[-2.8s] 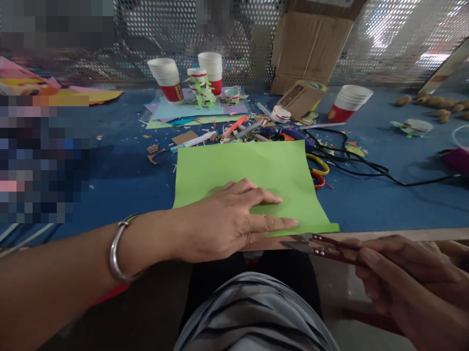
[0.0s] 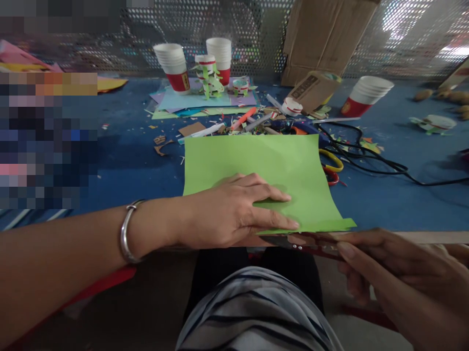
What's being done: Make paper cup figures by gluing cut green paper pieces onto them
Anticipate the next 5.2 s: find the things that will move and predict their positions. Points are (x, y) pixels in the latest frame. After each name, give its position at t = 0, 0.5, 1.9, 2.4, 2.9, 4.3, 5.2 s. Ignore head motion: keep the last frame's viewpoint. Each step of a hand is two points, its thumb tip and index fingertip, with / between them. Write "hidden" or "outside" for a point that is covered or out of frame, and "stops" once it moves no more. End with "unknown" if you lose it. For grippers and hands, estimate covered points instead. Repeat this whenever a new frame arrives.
green paper sheet: (260, 174) (261, 175) (263, 183) (264, 185) (259, 186) stops
dark red thread snips: (302, 243) (289, 242) (256, 249) (256, 249) (260, 250) (238, 253) (239, 252)
left hand: (274, 244)/(297, 227) (273, 244)/(297, 229) (246, 231)/(278, 214) (221, 237)/(237, 215) (209, 230)/(195, 236) (208, 233)/(201, 227) (203, 233)/(195, 233)
right hand: (337, 241)/(338, 245) (325, 244)/(323, 248) (290, 248)/(288, 256) (288, 252)/(288, 258) (293, 252)/(293, 253) (272, 253)/(270, 262) (273, 252)/(273, 263)

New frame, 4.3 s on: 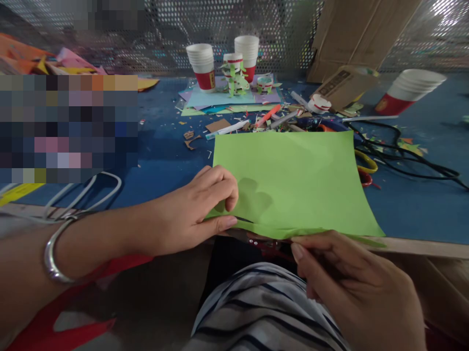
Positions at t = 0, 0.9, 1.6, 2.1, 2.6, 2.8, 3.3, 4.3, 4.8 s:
green paper sheet: (287, 182) (288, 182) (288, 184) (289, 184) (287, 166) (286, 166) stops
dark red thread snips: (262, 243) (264, 242) (271, 247) (263, 249) (298, 238) (293, 236) (282, 232) (286, 222) (285, 222)
narrow green paper strip: (287, 232) (287, 231) (289, 233) (284, 235) (307, 220) (302, 208) (300, 207) (293, 202) (292, 202)
left hand: (235, 221)/(228, 215) (231, 221)/(222, 221) (228, 222)/(222, 221) (229, 223)/(223, 221) (246, 216)/(235, 216) (237, 221)/(233, 219) (244, 218)/(235, 223) (245, 220)/(232, 223) (241, 218)/(235, 221)
right hand: (298, 246)/(295, 255) (300, 245)/(298, 256) (309, 252)/(306, 258) (304, 250)/(300, 255) (342, 243)/(341, 243) (335, 240)/(335, 245) (316, 234)/(315, 239) (314, 207)/(316, 217) (315, 207)/(314, 216)

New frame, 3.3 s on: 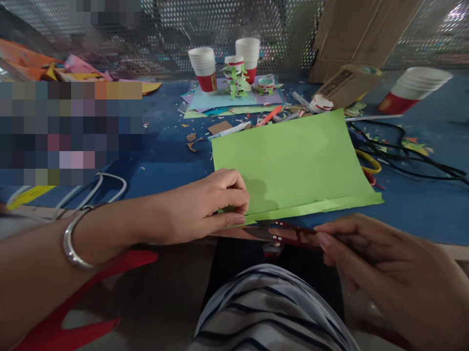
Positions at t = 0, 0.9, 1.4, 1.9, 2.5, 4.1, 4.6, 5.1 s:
green paper sheet: (287, 167) (286, 165) (287, 165) (288, 166) (288, 167) (289, 171) (280, 176) (280, 176)
dark red thread snips: (284, 233) (289, 224) (287, 225) (282, 227) (276, 230) hidden (354, 183) (358, 190)
narrow green paper strip: (302, 209) (295, 204) (294, 204) (294, 206) (293, 206) (292, 200) (318, 125) (309, 149)
left hand: (246, 219)/(237, 224) (247, 222)/(234, 224) (243, 220)/(237, 222) (245, 217)/(237, 223) (245, 219)/(234, 224) (243, 209)/(235, 215) (277, 154)/(264, 156) (331, 133)/(293, 134)
right hand: (318, 235)/(317, 241) (315, 208)/(318, 218) (316, 209)/(316, 217) unknown

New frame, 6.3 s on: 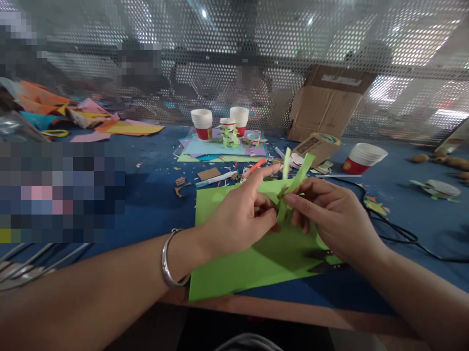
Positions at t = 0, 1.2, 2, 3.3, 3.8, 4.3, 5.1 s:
narrow green paper strip: (286, 193) (279, 207) (283, 219) (292, 218) (288, 218) (280, 204) (285, 188)
left hand: (278, 214)/(282, 167) (289, 205)/(276, 180) (295, 217)/(285, 202) (300, 264)/(289, 213) (297, 222)/(288, 207) (289, 198)/(286, 195) (294, 196)/(283, 189)
right hand: (283, 200)/(289, 201) (281, 193)/(287, 191) (288, 186)/(292, 199) (297, 180)/(303, 195) (292, 183)/(298, 195) (294, 202)/(288, 197) (285, 209)/(283, 211)

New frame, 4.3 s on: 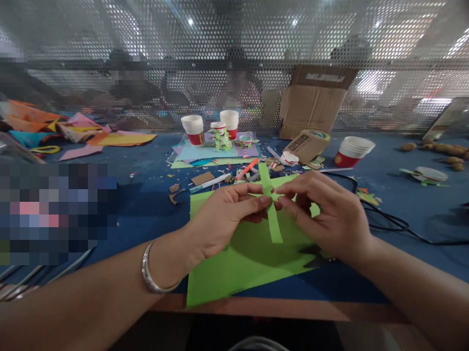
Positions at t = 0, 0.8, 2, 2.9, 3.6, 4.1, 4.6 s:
narrow green paper strip: (270, 203) (274, 187) (277, 188) (273, 188) (273, 192) stops
left hand: (278, 196)/(277, 193) (282, 194)/(273, 188) (279, 202)/(287, 198) (274, 195)/(265, 193) (274, 203)/(264, 197) (271, 207)/(260, 198) (273, 209)/(260, 200)
right hand: (284, 200)/(277, 196) (276, 207)/(274, 210) (276, 200)/(275, 204) (276, 194)/(282, 197) (278, 194)/(277, 199) (277, 198)/(279, 200) (276, 200)/(279, 201)

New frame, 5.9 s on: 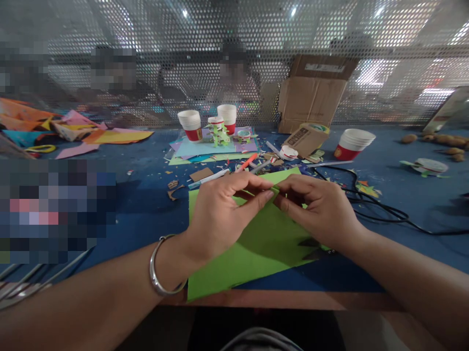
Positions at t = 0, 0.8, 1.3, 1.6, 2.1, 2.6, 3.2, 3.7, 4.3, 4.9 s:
narrow green paper strip: (275, 189) (277, 190) (273, 192) (273, 193) (273, 194) (274, 195) (260, 184) (263, 190) (270, 191) (271, 192)
left hand: (274, 192)/(275, 190) (281, 195)/(281, 186) (272, 193)/(273, 193) (274, 192)/(274, 193) (282, 210)/(265, 207) (284, 209)/(269, 211) (268, 182)/(256, 190) (276, 182)/(264, 188) (275, 192)/(271, 197) (273, 205)/(272, 201)
right hand: (278, 197)/(277, 204) (280, 196)/(279, 204) (273, 198)/(273, 208) (274, 193)/(279, 214) (281, 184)/(284, 205) (277, 189)/(283, 210) (276, 202)/(262, 192) (274, 206)/(263, 204) (274, 194)/(275, 197) (273, 197)/(275, 199)

